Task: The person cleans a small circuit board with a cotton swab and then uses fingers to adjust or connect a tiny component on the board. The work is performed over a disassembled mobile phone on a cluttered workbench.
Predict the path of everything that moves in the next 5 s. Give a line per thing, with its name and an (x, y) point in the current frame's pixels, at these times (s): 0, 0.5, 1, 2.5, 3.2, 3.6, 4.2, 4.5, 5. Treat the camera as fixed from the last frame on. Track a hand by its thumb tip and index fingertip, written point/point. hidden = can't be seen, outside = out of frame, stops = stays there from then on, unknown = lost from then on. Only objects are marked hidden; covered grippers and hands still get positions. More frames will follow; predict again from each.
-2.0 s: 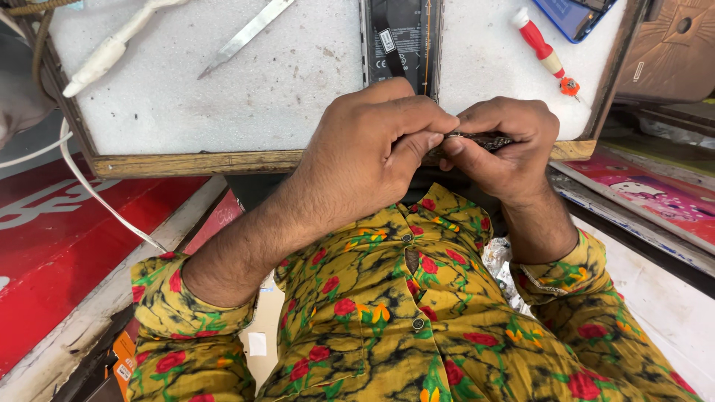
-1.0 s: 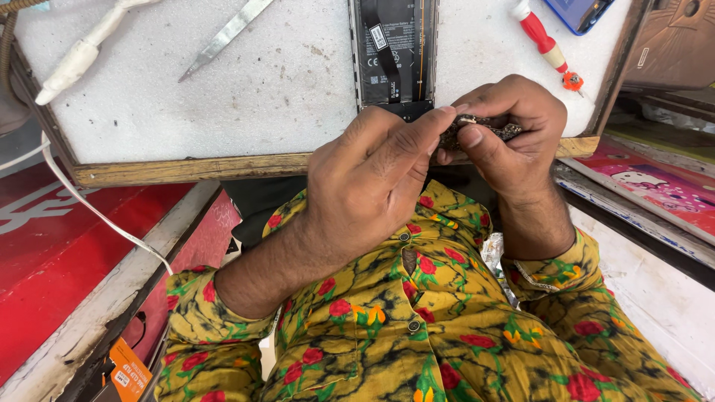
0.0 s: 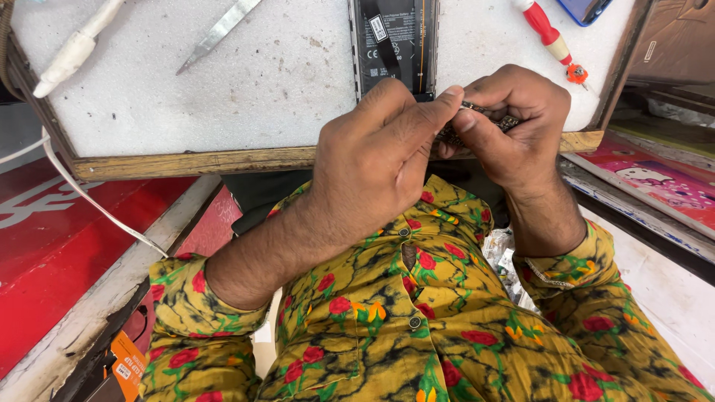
small black circuit board: (483, 119) (482, 119) (475, 125) (480, 125) (483, 118) (480, 124) (474, 132) (472, 134) (475, 119)
left hand: (425, 130)/(451, 98) (421, 133)/(447, 101) (420, 128)/(438, 99) (421, 139)/(437, 105) (422, 136)/(450, 92) (416, 135)/(445, 101) (425, 133)/(439, 115) (422, 135)/(437, 117) (426, 129)/(431, 106)
right hand: (464, 114)/(468, 109) (461, 117)/(463, 111) (443, 119)/(447, 114) (465, 132)/(467, 115) (456, 118)/(461, 114) (450, 119)/(456, 114) (445, 132)/(447, 121) (446, 132)/(451, 124) (458, 124)/(460, 112)

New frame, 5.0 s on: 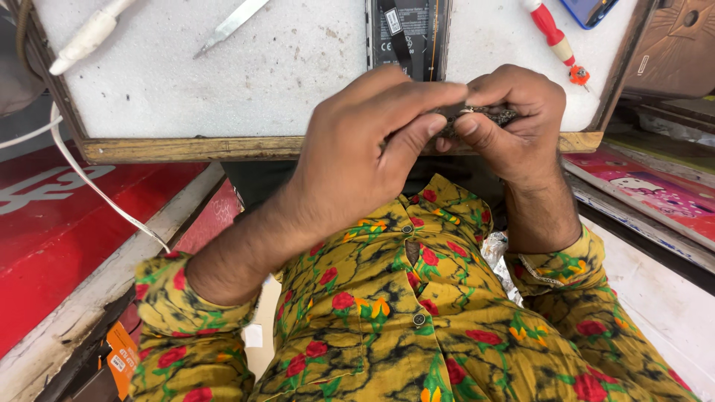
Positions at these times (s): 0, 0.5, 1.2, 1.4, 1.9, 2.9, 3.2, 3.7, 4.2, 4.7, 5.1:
small black circuit board: (483, 115) (485, 109) (489, 110) (488, 112) (488, 115) (482, 115) (481, 102) (479, 100) (480, 99) (479, 106) (481, 118)
small grey metal blade: (447, 112) hidden hidden hidden hidden (447, 105) hidden hidden hidden (455, 93) (450, 108)
left hand: (438, 120)/(445, 97) (432, 118)/(459, 83) (422, 120)/(463, 85) (435, 113)/(459, 86) (441, 116)/(454, 99) (437, 107)/(451, 99) (446, 98)/(445, 72) (445, 94)/(440, 82) (448, 95)/(443, 83) (446, 99)/(422, 100) (442, 114)/(424, 126)
right hand: (466, 119)/(468, 108) (465, 115)/(467, 102) (462, 113)/(467, 106) (461, 111)/(466, 106) (462, 118)/(464, 110) (454, 114)/(460, 108) (490, 98)/(481, 93) (499, 86)/(478, 90) (497, 87)/(478, 88) (480, 97)/(475, 95) (472, 112)/(475, 105)

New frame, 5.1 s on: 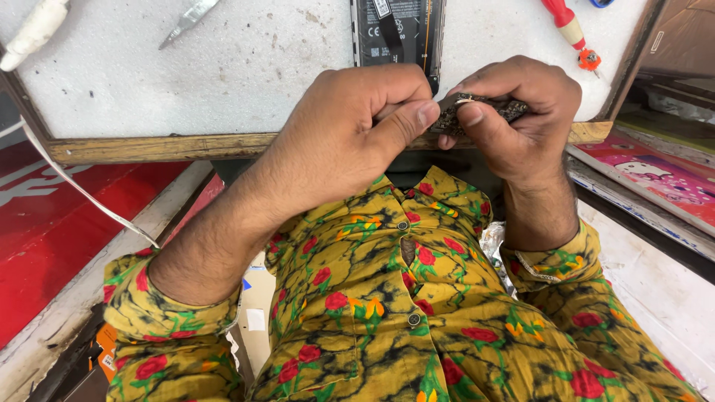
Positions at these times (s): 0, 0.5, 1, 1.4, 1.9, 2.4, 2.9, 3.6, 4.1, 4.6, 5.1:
small black circuit board: (476, 111) (475, 112) (468, 86) (465, 67) (472, 51) (482, 60) (472, 82) (479, 53) (488, 52) (485, 47) (472, 44)
small grey metal blade: (442, 104) (441, 107) (355, 57) (279, 13) (279, 13) (279, 13) (279, 13) (303, 13) (317, 13) hidden hidden
left hand: (434, 110)/(415, 122) (432, 114)/(408, 147) (342, 41)/(327, 44) (382, 48)/(368, 31) (459, 47)/(451, 22) (466, 46)/(461, 34) (443, 83)/(479, 45) (312, 19)/outside (318, 34)/(305, 11) (455, 84)/(479, 39) (451, 66)/(470, 30)
right hand: (467, 105)/(470, 97) (463, 108)/(464, 100) (492, 87)/(469, 67) (463, 75)/(457, 35) (461, 63)/(467, 15) (466, 64)/(465, 22) (468, 68)/(448, 43) (498, 52)/(492, 25) (506, 55)/(527, 18) (488, 53)/(516, 30) (477, 49)/(506, 24)

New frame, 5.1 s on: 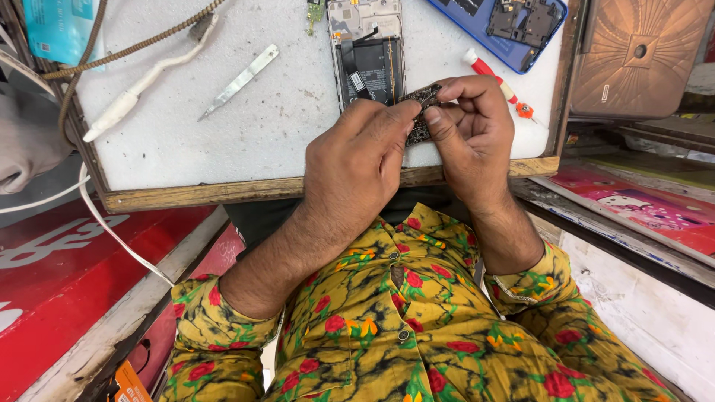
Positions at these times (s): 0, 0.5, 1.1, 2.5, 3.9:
small black circuit board: (422, 112) (422, 112) (416, 114) (423, 116) (380, 108)
left hand: (404, 129)/(412, 104) (409, 123)/(406, 111) (405, 121)/(399, 110) (395, 145)/(374, 105) (377, 128)/(373, 122)

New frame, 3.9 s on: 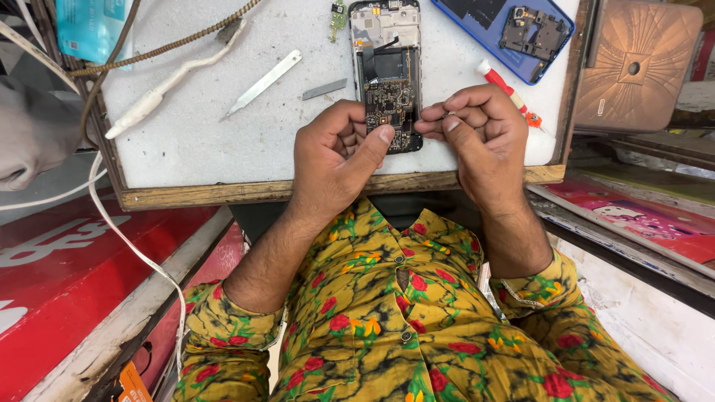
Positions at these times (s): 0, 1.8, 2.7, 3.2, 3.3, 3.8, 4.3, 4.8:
small black circuit board: (390, 114) (411, 123) (469, 122) (467, 122) (473, 117) (470, 118) stops
white cleaning brush: (164, 88) (164, 88) (197, 62) (460, 144) (456, 155) (448, 160) (444, 162) (438, 161)
left hand: (387, 133)/(383, 128) (406, 139)/(399, 130) (193, 83)/(183, 57) (428, 197)/(462, 140) (432, 198)/(464, 139) (428, 193)/(460, 135) (430, 188)/(458, 132) (424, 187)/(453, 131)

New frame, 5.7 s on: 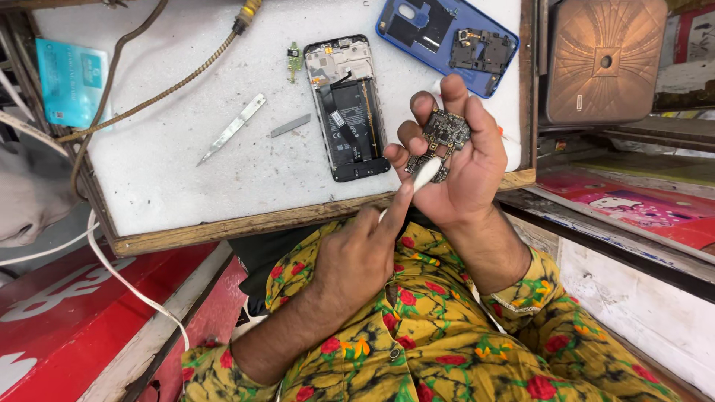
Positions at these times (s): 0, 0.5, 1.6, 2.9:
small black circuit board: (440, 145) (448, 148) (425, 166) (416, 161)
white cleaning brush: (397, 201) (393, 187) (383, 181) (398, 196)
left hand: (389, 233)/(407, 188) (389, 230)/(414, 180) (379, 225)/(405, 175) (394, 224)/(422, 177)
right hand: (482, 100)/(455, 83) (481, 108)/(469, 76) (461, 118)/(436, 91) (488, 111)/(420, 99)

